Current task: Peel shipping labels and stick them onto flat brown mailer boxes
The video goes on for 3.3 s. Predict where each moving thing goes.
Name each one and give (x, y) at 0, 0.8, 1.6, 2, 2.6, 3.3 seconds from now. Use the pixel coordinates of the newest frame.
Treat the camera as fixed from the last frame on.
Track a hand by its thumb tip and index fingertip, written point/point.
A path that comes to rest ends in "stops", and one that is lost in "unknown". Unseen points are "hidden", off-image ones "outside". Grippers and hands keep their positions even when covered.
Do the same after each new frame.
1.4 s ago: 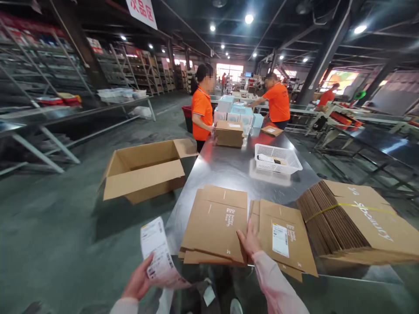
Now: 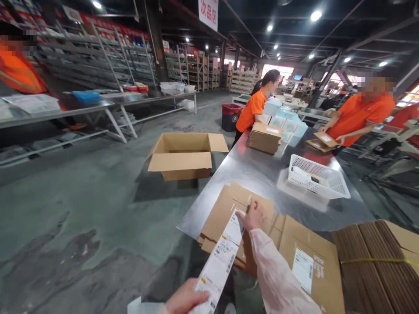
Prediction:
strip of shipping labels: (216, 270) hidden (236, 270) (231, 271) (207, 272) (242, 234)
flat brown mailer box: (237, 222) (259, 227) (305, 264) stops
flat brown mailer box: hidden hidden (237, 222) (237, 222) (237, 222) (281, 240)
white shipping label: (234, 228) (258, 231) (296, 261) (296, 261) (296, 261) hidden
white shipping label: hidden hidden (238, 264) (235, 238) (232, 233) (278, 249)
right hand: (236, 210)/(244, 202) (290, 255)/(291, 249) (238, 251)/(236, 250) (237, 221)/(238, 223) (220, 247)/(221, 225) (308, 269)/(307, 258)

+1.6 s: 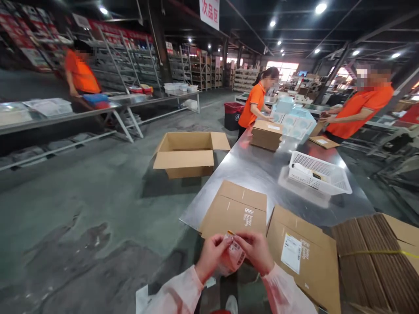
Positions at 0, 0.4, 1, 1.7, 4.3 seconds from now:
strip of shipping labels: (232, 254) (228, 258) (205, 257) (239, 223) (245, 235)
flat brown mailer box: (236, 214) (236, 214) (236, 214) (277, 231) (338, 275)
white shipping label: (233, 249) (234, 228) (230, 224) (273, 238) hidden
left hand: (233, 238)/(230, 246) (237, 253)/(237, 251) (203, 257)/(205, 266) (238, 221)/(239, 225) (247, 226)/(245, 227)
right hand: (233, 236)/(232, 237) (235, 213)/(236, 215) (219, 237)/(221, 217) (302, 258)/(303, 249) (306, 257)/(307, 251)

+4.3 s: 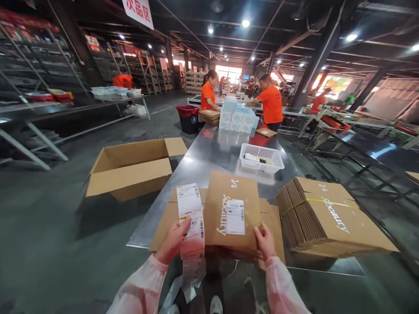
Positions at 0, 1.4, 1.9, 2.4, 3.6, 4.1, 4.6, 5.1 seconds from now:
strip of shipping labels: (192, 227) (166, 286) (168, 224) (195, 227) (158, 279) (174, 223) (188, 216) (185, 249)
flat brown mailer box with script logo: (232, 212) (241, 221) (241, 221) hidden hidden hidden hidden hidden
flat brown mailer box: (167, 222) (167, 222) (190, 214) hidden (249, 224) (249, 224) hidden hidden
flat brown mailer box: hidden hidden hidden (174, 213) (174, 213) (192, 216) (241, 225) (246, 228)
white shipping label: hidden (193, 222) (194, 221) hidden (240, 224) (240, 224) hidden hidden
white shipping label: hidden hidden hidden hidden (189, 220) (190, 223) (235, 230) (242, 233)
left hand: (190, 218)/(194, 220) (156, 310)/(164, 305) (171, 215)/(172, 215) (193, 233)/(197, 230) (150, 298)/(160, 298) (171, 218)/(176, 218) (187, 217)/(193, 218) (183, 239)/(185, 239)
right hand: (249, 225)/(254, 220) (179, 219)/(184, 202) (210, 227)/(218, 222) unknown

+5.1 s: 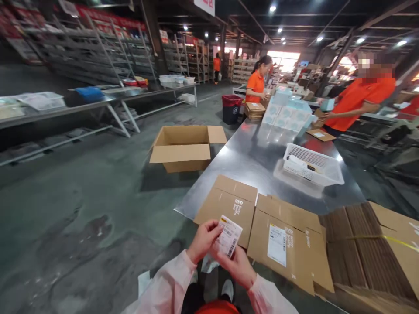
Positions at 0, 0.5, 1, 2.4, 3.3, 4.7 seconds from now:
strip of shipping labels: (226, 240) (216, 244) (210, 234) (223, 203) (219, 237) (226, 211)
flat brown mailer box: (227, 206) (227, 206) (227, 206) (258, 207) (286, 235) (286, 235)
flat brown mailer box: hidden hidden hidden hidden (226, 203) (265, 217)
white shipping label: (228, 236) (216, 236) (209, 229) (250, 212) (283, 234) hidden
white shipping label: hidden hidden hidden hidden (220, 233) (267, 221)
left hand: (226, 230)/(226, 229) (220, 226)/(216, 233) (212, 220)/(207, 230) (222, 201)/(225, 205) (222, 222)/(218, 230) (226, 209)/(229, 213)
right hand: (222, 244)/(219, 235) (218, 223)/(221, 225) (212, 223)/(214, 225) (285, 234)/(288, 230) (222, 219)/(222, 223) (295, 238)/(299, 233)

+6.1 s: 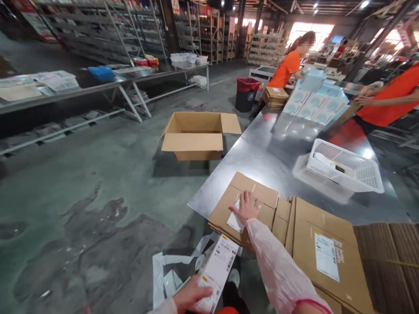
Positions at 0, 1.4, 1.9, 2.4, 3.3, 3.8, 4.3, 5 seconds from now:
strip of shipping labels: (216, 272) (214, 205) (216, 199) (198, 198) (222, 239) (204, 248) (215, 202) (227, 236)
flat brown mailer box: hidden (245, 216) (242, 214) (232, 207) (231, 201) (231, 201) (236, 206) (320, 246)
stack of unlabeled flat mailer boxes: (245, 216) (247, 223) (242, 218) (230, 211) stops
white shipping label: (238, 215) (310, 253) (310, 253) (310, 253) (310, 253) (310, 253) (310, 253) hidden
white shipping label: hidden hidden hidden hidden (228, 228) (231, 206) (229, 208) (309, 244)
left hand: (214, 287)/(217, 284) (217, 199)/(220, 201) (220, 192)/(221, 194) (201, 205)/(202, 207) (226, 231)/(225, 232) (199, 262)/(203, 260) (219, 199)/(220, 199) (228, 223)/(227, 224)
right hand: (232, 207)/(241, 195) (247, 273)/(247, 267) unknown

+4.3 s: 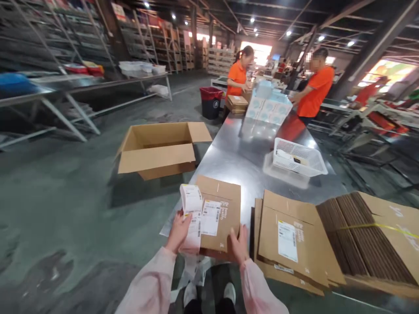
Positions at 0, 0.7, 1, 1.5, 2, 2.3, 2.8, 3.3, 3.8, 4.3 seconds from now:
strip of shipping labels: (191, 218) (208, 255) (206, 251) (197, 254) (182, 279) (187, 225) (213, 216) (218, 235) (216, 249) (214, 266)
flat brown mailer box: (216, 215) (294, 231) (294, 231) (294, 231) (294, 231) (294, 231) (294, 231) hidden hidden hidden
flat brown mailer box: hidden (210, 213) (210, 213) (210, 213) (210, 213) (215, 216) (248, 212) (316, 230) (311, 206) (306, 211)
stack of labeled flat mailer boxes: (293, 246) (293, 246) (293, 246) (293, 246) (293, 246) (293, 246) (293, 246) (304, 246) (303, 221) (300, 227)
white shipping label: (210, 218) (286, 231) (286, 231) (286, 231) (286, 231) (286, 231) (286, 231) hidden hidden hidden
white shipping label: hidden (201, 254) (193, 250) (182, 242) (194, 223) (197, 222) (251, 223) (317, 235) (312, 207) (307, 208)
left hand: (196, 214)/(197, 213) (207, 240)/(207, 241) (204, 240)/(197, 252) (199, 246)/(199, 249) (174, 294)/(180, 293) (187, 222)/(188, 225) (212, 216)/(214, 216) (216, 247)/(219, 251) unknown
right hand: (233, 228)/(242, 223) (206, 260)/(206, 245) (205, 235)/(207, 234) (204, 222)/(206, 224) (195, 225)/(199, 208) (219, 242)/(219, 232) (274, 228)/(277, 225) (280, 280)/(278, 250) (275, 235)/(279, 214) (207, 279)/(206, 267)

